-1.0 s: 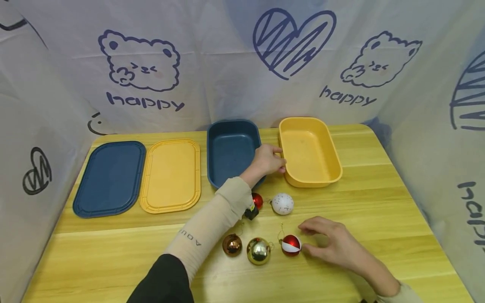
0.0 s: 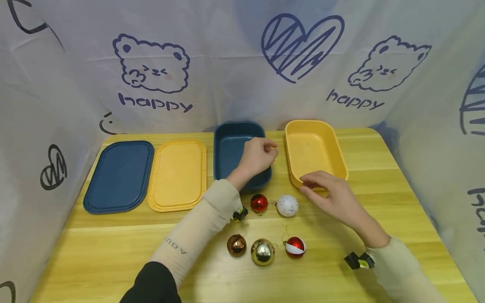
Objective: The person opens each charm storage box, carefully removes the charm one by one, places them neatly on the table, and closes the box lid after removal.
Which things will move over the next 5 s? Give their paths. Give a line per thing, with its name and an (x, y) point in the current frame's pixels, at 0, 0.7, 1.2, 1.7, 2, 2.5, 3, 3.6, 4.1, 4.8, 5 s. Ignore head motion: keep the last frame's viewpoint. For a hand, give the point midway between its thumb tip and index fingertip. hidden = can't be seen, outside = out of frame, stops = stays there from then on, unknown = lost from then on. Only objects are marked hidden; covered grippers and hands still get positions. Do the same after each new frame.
left hand: (275, 148) (242, 148) (210, 151) (169, 159) (151, 166) (121, 177) (99, 190) (87, 196) (87, 197) (86, 197) (86, 193)
right hand: (296, 184) (269, 164) (244, 157) (217, 153) (202, 152) (183, 154) (162, 161) (140, 177) (138, 183) (140, 186) (140, 188)

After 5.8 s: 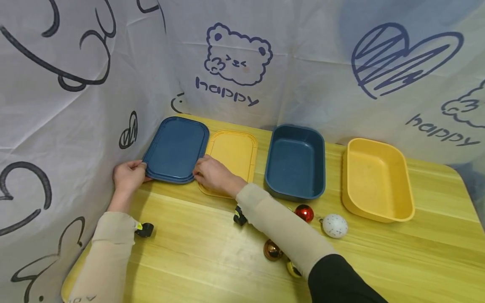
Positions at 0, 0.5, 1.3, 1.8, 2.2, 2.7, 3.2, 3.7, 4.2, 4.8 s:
blue plastic lid: (177, 149) (176, 148) (181, 141) (182, 139) (186, 138) (190, 140) (201, 147) (202, 149) (203, 150) (206, 146)
left hand: (148, 161) (147, 156) (157, 146) (161, 143) (165, 144) (176, 149) (189, 154) (194, 156) (198, 157) (194, 148)
right hand: (194, 175) (196, 176) (199, 174) (200, 174) (200, 164) (195, 144) (194, 134) (197, 137) (200, 138) (208, 139)

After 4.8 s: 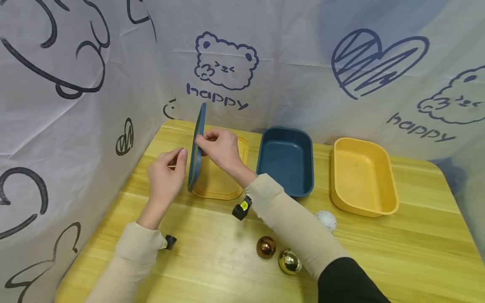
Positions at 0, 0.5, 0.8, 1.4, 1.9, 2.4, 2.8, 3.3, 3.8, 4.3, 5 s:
blue plastic lid: (196, 147) (207, 148) (208, 148) (217, 147) (227, 147) (242, 148) (260, 151) (283, 154) (290, 158) stops
left hand: (186, 151) (188, 159) (195, 160) (201, 159) (204, 153) (216, 149) (234, 149) (255, 151) (264, 152) stops
right hand: (199, 142) (211, 143) (216, 145) (231, 140) (250, 143) (267, 150) (285, 156) (307, 160) (313, 162) stops

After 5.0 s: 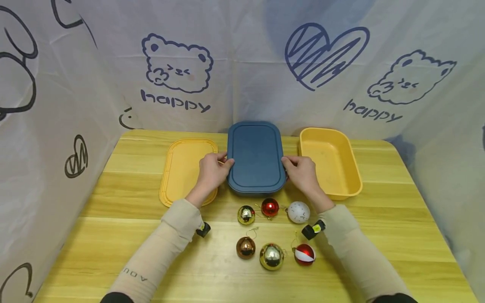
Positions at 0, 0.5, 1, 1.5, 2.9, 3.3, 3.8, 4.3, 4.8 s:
left hand: (230, 155) (230, 155) (230, 155) (231, 156) (230, 155) (230, 156) (230, 154) (196, 160) (164, 168)
right hand: (278, 159) (277, 160) (277, 160) (277, 160) (278, 156) (278, 156) (279, 156) (317, 151) (350, 161)

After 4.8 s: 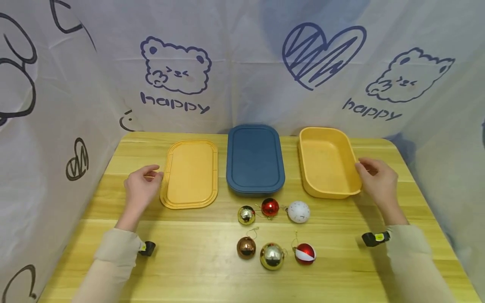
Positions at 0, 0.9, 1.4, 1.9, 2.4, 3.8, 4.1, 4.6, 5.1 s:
yellow plastic lid: (189, 173) (189, 173) (189, 173) (188, 172) (187, 173) (202, 156) (215, 154) (236, 151) (249, 151)
left hand: (164, 169) (161, 181) (165, 182) (163, 180) (162, 179) (173, 161) (184, 157) (203, 151) (215, 150)
right hand: (349, 160) (349, 164) (349, 164) (349, 164) (349, 164) (349, 164) (349, 164) (351, 160) (330, 148)

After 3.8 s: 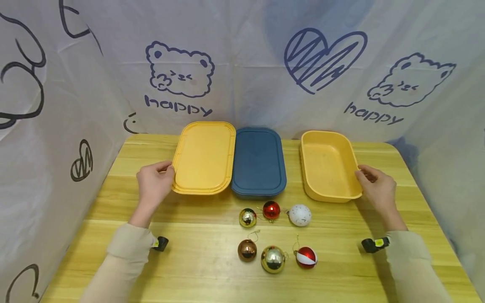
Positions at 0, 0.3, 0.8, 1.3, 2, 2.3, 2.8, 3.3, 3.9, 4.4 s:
yellow plastic lid: (205, 157) (217, 156) (237, 153) (249, 153) (257, 153) (256, 153) (255, 151) (255, 151) (254, 148) (259, 150)
left hand: (175, 163) (187, 159) (205, 154) (217, 152) (224, 151) (224, 151) (224, 151) (224, 153) (223, 152) (231, 153)
right hand: (351, 167) (350, 167) (352, 164) (332, 151) (287, 150) (281, 149) (280, 149) (283, 149) (282, 143) (268, 136)

